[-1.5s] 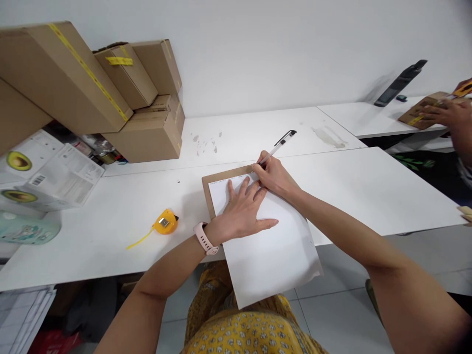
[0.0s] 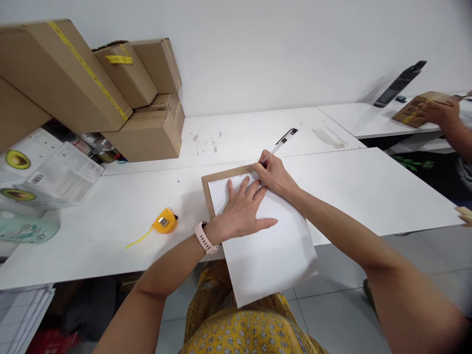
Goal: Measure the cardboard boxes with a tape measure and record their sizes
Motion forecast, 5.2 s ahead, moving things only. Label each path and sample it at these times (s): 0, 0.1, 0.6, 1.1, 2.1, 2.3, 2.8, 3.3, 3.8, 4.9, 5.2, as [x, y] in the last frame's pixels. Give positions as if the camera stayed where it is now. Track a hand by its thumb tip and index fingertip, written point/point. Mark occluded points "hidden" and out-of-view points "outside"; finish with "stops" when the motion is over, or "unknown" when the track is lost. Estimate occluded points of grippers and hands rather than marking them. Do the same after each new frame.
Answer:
white paper sheets: [265, 240] [265, 240] [265, 240] [265, 240] [361, 221] [343, 228] [347, 261] stops
pen with black cap: [276, 148] [276, 148] [275, 148] hidden [446, 249] [378, 234] [309, 235] stops
yellow tape measure: [165, 221] [165, 221] [165, 221] [165, 221] [165, 221] [165, 221] [165, 221] [167, 220] [235, 275] [177, 206] [181, 204]
left hand: [278, 221]/[268, 190] [278, 222]/[268, 190] [277, 221]/[267, 190] [277, 221]/[267, 191] [233, 241]/[231, 217] [227, 235]/[230, 217] [203, 230]/[197, 212] [176, 224]/[168, 213] [245, 285]/[241, 234] [180, 199]/[189, 193] [187, 198]/[196, 191]
right hand: [257, 166]/[262, 168] [258, 165]/[262, 167] [258, 166]/[262, 167] [321, 167]/[316, 174] [370, 210]/[389, 213] [346, 212]/[354, 213] [318, 204]/[307, 192] [340, 212]/[329, 203] [253, 257]/[255, 263] [284, 176]/[290, 180] [283, 175]/[290, 186]

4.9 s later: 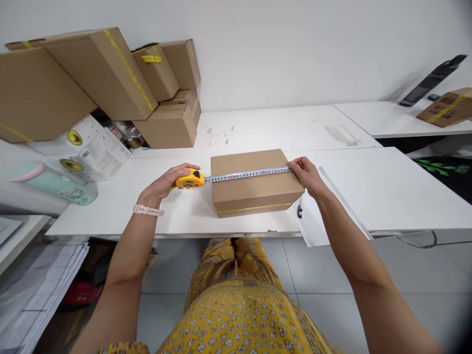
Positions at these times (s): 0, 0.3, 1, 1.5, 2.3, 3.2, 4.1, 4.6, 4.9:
brown cardboard box with yellow tape: [254, 183] [254, 183] [254, 183] [254, 183] [254, 183] [251, 188] [244, 177] [253, 181] [253, 181]
yellow tape measure: [190, 179] [194, 178] [195, 177] [273, 250] [279, 229] [190, 206] [219, 213] [244, 213] [252, 221]
left hand: [194, 171]/[201, 170] [199, 170]/[206, 169] [199, 172]/[207, 169] [282, 260]/[281, 226] [290, 226]/[279, 211] [194, 209]/[194, 190] [219, 207]/[229, 204] [250, 204]/[257, 207] [259, 211]/[260, 212]
right hand: [286, 162]/[292, 167] [285, 161]/[291, 172] [286, 161]/[294, 171] [254, 142]/[263, 150] [247, 152]/[256, 155] [286, 182]/[288, 168] [274, 203]/[266, 175] [277, 142]/[268, 142] [263, 149]/[255, 151]

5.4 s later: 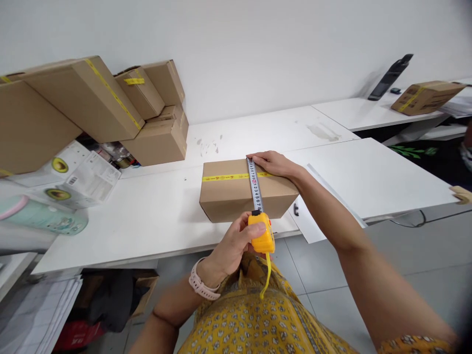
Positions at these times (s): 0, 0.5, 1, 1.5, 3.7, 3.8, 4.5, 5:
white paper sheets: [314, 209] [314, 209] [314, 209] [314, 209] hidden [294, 214] [289, 222] [274, 202]
pen with black cap: [296, 206] [296, 206] [296, 206] [296, 206] hidden [339, 183] [335, 135] [305, 126]
yellow tape measure: [260, 232] [262, 233] [261, 249] [173, 214] [174, 209] stops
left hand: [268, 223]/[264, 222] [269, 225]/[264, 222] [273, 277]/[255, 209] [189, 221]/[168, 197] [230, 212]/[225, 199] [232, 196]/[229, 185] [300, 208]/[301, 179] [290, 205]/[297, 175]
right hand: [252, 156]/[245, 161] [251, 158]/[245, 160] [280, 186]/[278, 179] [305, 189]/[307, 190] unknown

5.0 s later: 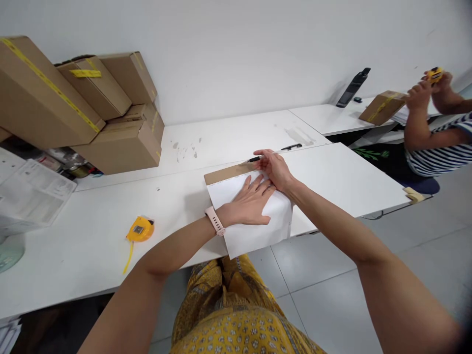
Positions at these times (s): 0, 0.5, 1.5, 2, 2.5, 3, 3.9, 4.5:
left hand: [269, 219]/[275, 186] [264, 226]/[269, 190] [265, 227]/[266, 193] stops
right hand: [260, 149]/[259, 157] [249, 167]/[254, 169] [250, 171]/[256, 173] stops

